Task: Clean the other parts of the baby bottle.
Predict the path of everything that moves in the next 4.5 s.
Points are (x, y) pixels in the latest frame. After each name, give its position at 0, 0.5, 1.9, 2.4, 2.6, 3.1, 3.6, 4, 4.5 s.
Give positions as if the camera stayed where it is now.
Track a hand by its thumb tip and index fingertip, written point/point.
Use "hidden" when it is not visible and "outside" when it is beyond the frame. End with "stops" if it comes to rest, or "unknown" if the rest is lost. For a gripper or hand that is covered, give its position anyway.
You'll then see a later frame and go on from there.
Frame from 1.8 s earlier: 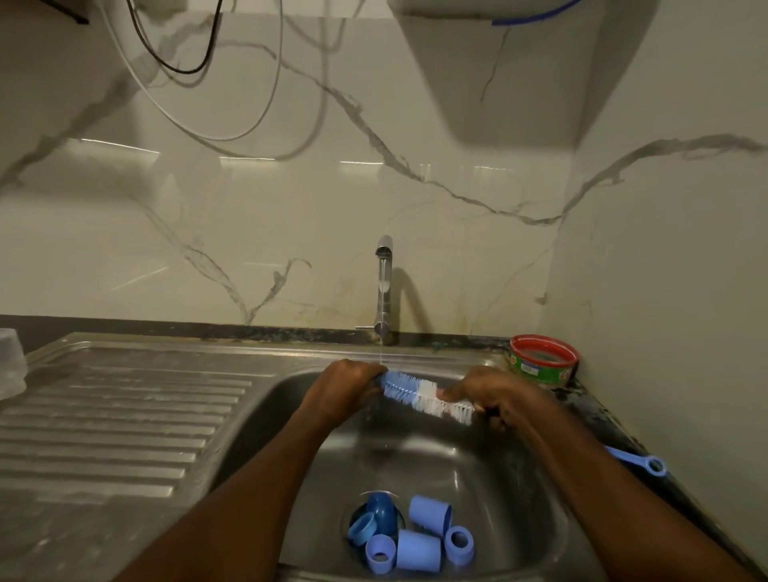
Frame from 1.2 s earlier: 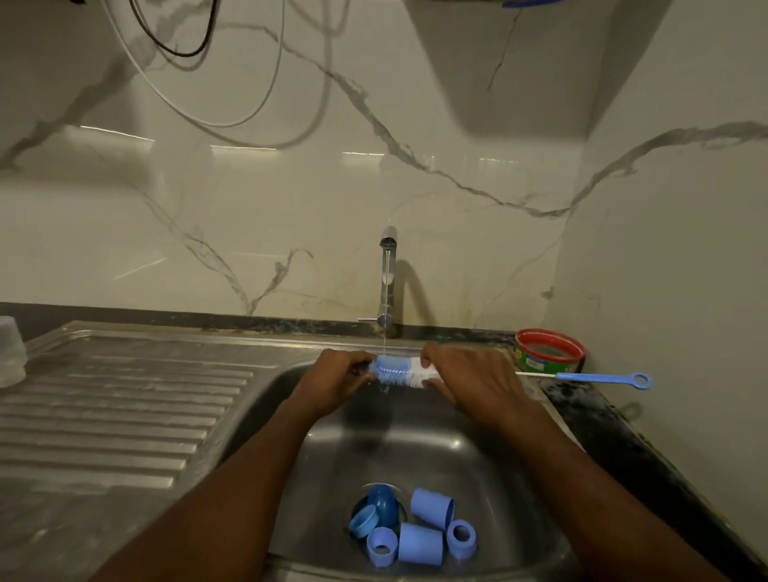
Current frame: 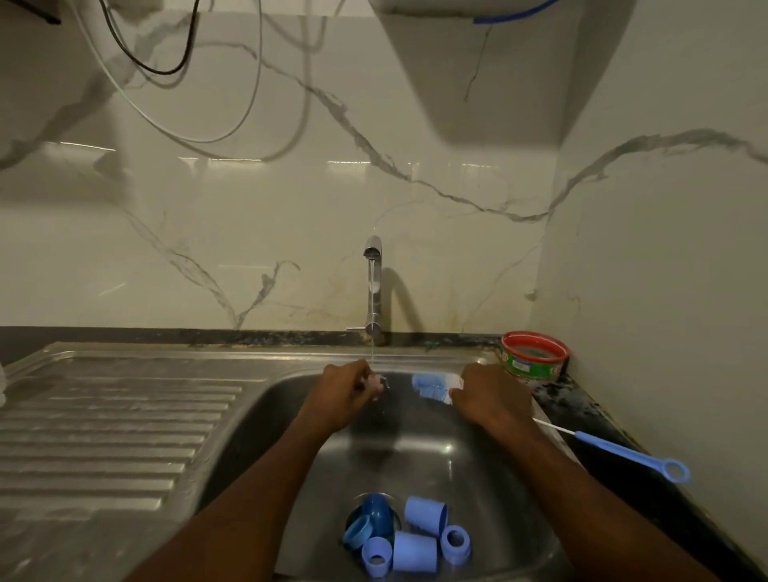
blue and white bottle brush: (442, 388) (419, 375) (404, 431) (414, 435) (416, 433) (410, 396) (408, 401) (266, 385) (45, 380)
clear bottle nipple: (374, 383) (362, 370) (369, 376) (357, 407) (351, 414) (341, 409) (336, 428) (190, 385) hidden
left hand: (378, 384)/(372, 382) (361, 366)/(370, 370) (382, 391)/(371, 366) (361, 404)/(365, 396) (346, 417)/(365, 402) (350, 408)/(339, 397) (344, 424)/(330, 412) (196, 395)/(180, 379) outside
right hand: (457, 386)/(466, 380) (433, 372)/(440, 372) (414, 420)/(420, 403) (431, 423)/(433, 409) (435, 425)/(435, 413) (419, 390)/(431, 386) (427, 400)/(435, 396) (272, 387)/(293, 389) (63, 382)/(93, 371)

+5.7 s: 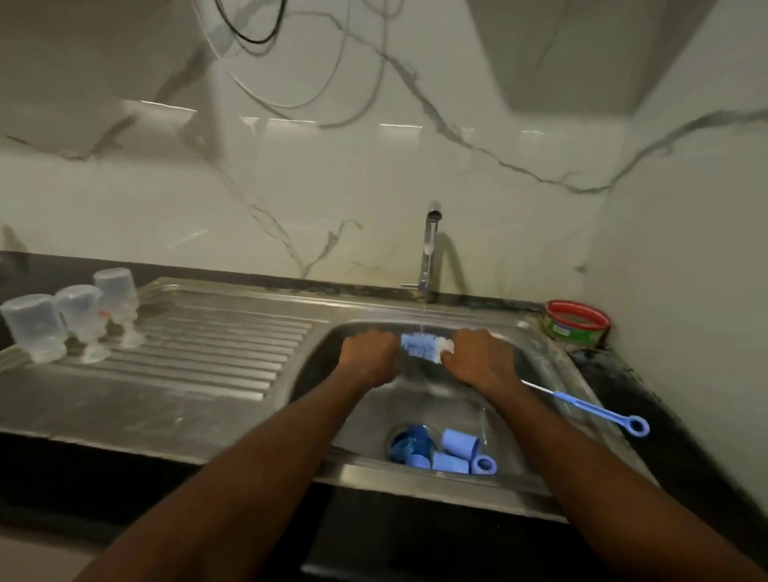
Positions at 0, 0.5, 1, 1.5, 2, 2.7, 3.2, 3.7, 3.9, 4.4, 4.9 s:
blue and white bottle brush: (430, 347) (454, 381) (454, 373) (453, 370) (451, 369) (455, 370) (454, 370) (452, 351) (452, 341) (431, 311) (448, 307)
clear bottle nipple: hidden hidden hidden hidden hidden (423, 347) (415, 330) (426, 336) (418, 332) (408, 326) (414, 331)
periwinkle bottle cap: (450, 463) (450, 463) (398, 397) (389, 409) (376, 427) stops
dark blue domed bottle cap: (418, 439) (418, 439) (418, 439) (411, 425) (403, 412) (393, 397) stops
left hand: (394, 364)/(390, 350) (443, 475)/(459, 447) (396, 391)/(392, 380) (402, 432)/(407, 412) (430, 439)/(430, 428) (420, 342)/(414, 342) (426, 326)/(418, 326) (424, 336)/(415, 328) (418, 331)/(413, 332) (409, 322)/(407, 325) (417, 324)/(409, 329)
right hand: (445, 348)/(455, 344) (479, 390)/(479, 381) (476, 381)/(476, 371) (472, 378)/(474, 365) (471, 376)/(476, 362) (477, 375)/(478, 367) (472, 368)/(475, 357) (466, 353)/(476, 345) (465, 348)/(475, 345) (450, 325)/(454, 315) (467, 330)/(467, 320)

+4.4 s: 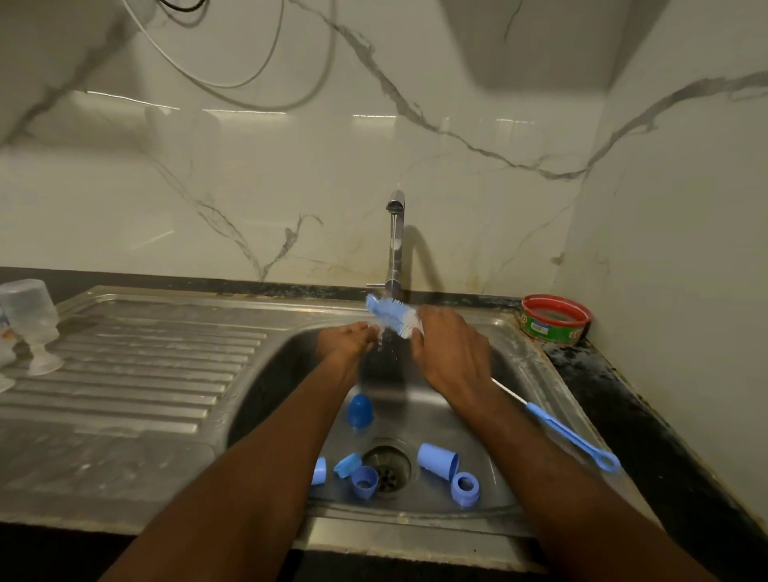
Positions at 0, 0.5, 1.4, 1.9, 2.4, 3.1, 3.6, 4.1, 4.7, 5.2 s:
blue and white bottle brush: (396, 316) (416, 309) (407, 317) (409, 312) (401, 320) (412, 296) (415, 298) (408, 296) (421, 310) (439, 311)
clear bottle nipple: (374, 331) (382, 336) (381, 327) (383, 321) (377, 324) (399, 316) (399, 315) (389, 318) (396, 319) (388, 322)
left hand: (376, 326)/(374, 330) (384, 329)/(377, 333) (386, 323)/(358, 309) (388, 316)/(360, 309) (387, 324)/(370, 320) (402, 324)/(409, 310) (409, 319)/(400, 303) (391, 315)/(370, 301) (398, 315)/(385, 301) (400, 331)/(386, 302)
right hand: (418, 330)/(422, 318) (437, 334)/(438, 323) (424, 332)/(425, 317) (430, 325)/(436, 314) (427, 332)/(428, 319) (423, 315)/(440, 300) (432, 312)/(444, 300) (426, 312)/(437, 302) (442, 330)/(450, 319) (456, 317)/(465, 305)

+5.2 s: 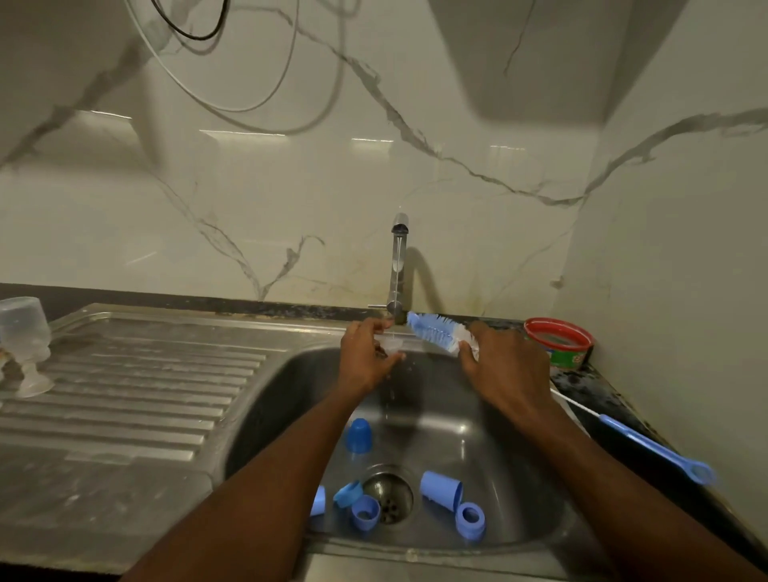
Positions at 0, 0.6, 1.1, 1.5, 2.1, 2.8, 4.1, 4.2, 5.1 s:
blue and white bottle brush: (443, 334) (422, 361) (435, 370) (412, 351) (421, 359) (417, 358) (426, 360) (432, 365) (448, 373)
clear bottle nipple: (390, 344) (395, 361) (394, 364) (381, 351) (390, 356) (383, 353) (389, 352) (394, 358) (394, 343)
left hand: (403, 354)/(388, 324) (396, 370)/(402, 347) (403, 372)/(403, 350) (392, 353)/(389, 345) (399, 355)/(399, 341) (393, 354)/(390, 341) (397, 361)/(395, 352) (398, 363)/(391, 358) (397, 354)/(388, 337)
right hand: (460, 340)/(469, 328) (450, 377)/(456, 360) (443, 385)/(453, 350) (433, 360)/(441, 352) (441, 361)/(450, 355) (438, 360)/(445, 359) (447, 357)/(457, 366) (455, 364)/(469, 374) (468, 374)/(475, 371)

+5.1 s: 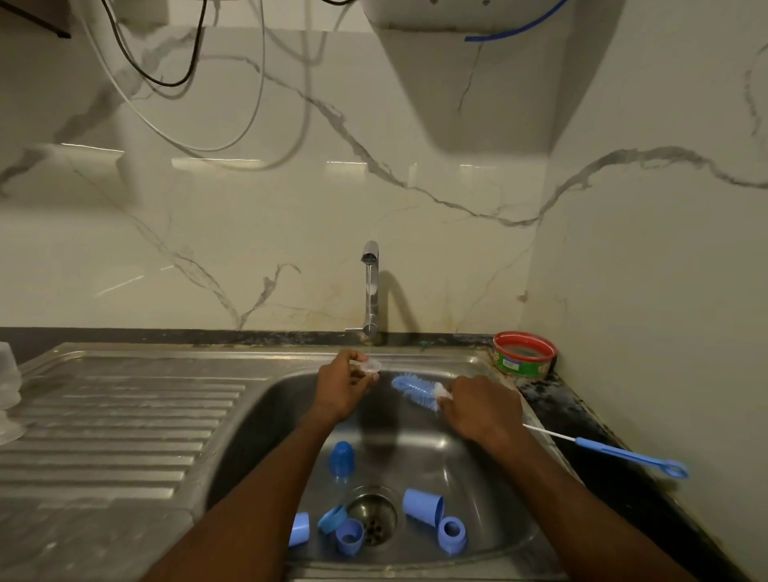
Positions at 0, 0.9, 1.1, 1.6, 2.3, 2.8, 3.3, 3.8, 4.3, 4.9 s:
blue and white bottle brush: (422, 391) (409, 405) (406, 402) (397, 423) (204, 373) (66, 371) (108, 372) (277, 364) (388, 416) (394, 422)
clear bottle nipple: (368, 366) (363, 417) (353, 406) (272, 399) (133, 385) (35, 392) (36, 398) (38, 404) stops
turquoise bottle screw ring: (332, 518) (332, 518) (332, 518) (332, 518) (332, 518) (332, 518) (332, 518) (332, 518) (332, 518) (340, 503)
left hand: (374, 376)/(365, 360) (366, 409)/(363, 401) (357, 403)/(347, 398) (338, 438)/(333, 422) (135, 388)/(131, 369) (34, 388)/(36, 374) (50, 386)/(33, 368) (253, 388)/(244, 363) (348, 467)/(347, 451) (331, 514)/(337, 489)
right hand: (440, 391)/(447, 388) (427, 406)/(436, 399) (425, 407)/(434, 398) (415, 417)/(423, 403) (208, 375)/(238, 373) (91, 374)/(109, 369) (121, 373)/(143, 377) (285, 376)/(308, 372) (401, 417)/(415, 406) (414, 420)/(421, 411)

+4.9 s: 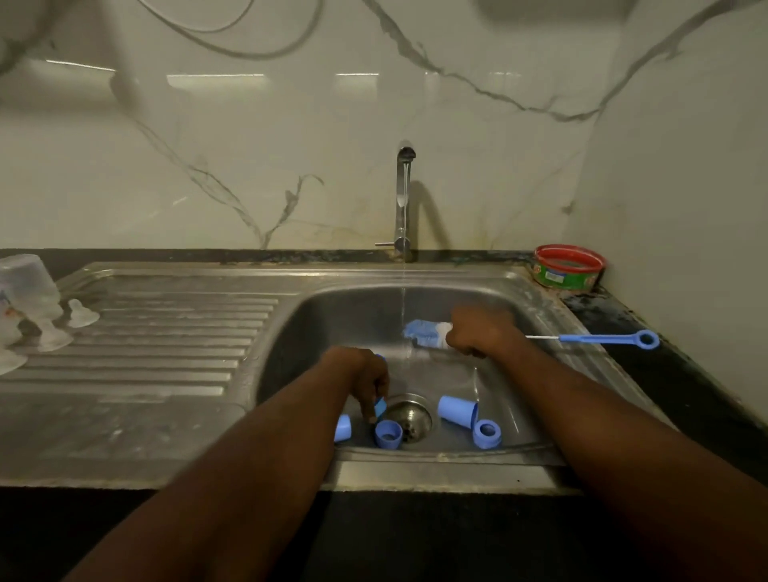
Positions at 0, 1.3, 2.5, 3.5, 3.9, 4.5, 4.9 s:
blue and white bottle brush: (431, 334) (412, 259) (412, 261) (415, 269) (423, 238) (413, 254) (434, 255)
turquoise bottle screw ring: (378, 407) (399, 269) (391, 263) (396, 273) (417, 257) (406, 272) (412, 264)
left hand: (371, 416)/(374, 396) (405, 271)/(409, 273) (390, 268)/(400, 267) (392, 270)/(399, 271) (404, 256)/(413, 261) (399, 262)/(408, 263) (406, 263)/(411, 263)
right hand: (452, 331)/(458, 324) (439, 276)/(440, 268) (430, 278)/(438, 267) (437, 279)/(441, 272) (446, 262)/(450, 242) (439, 269)/(443, 257) (454, 275)/(460, 266)

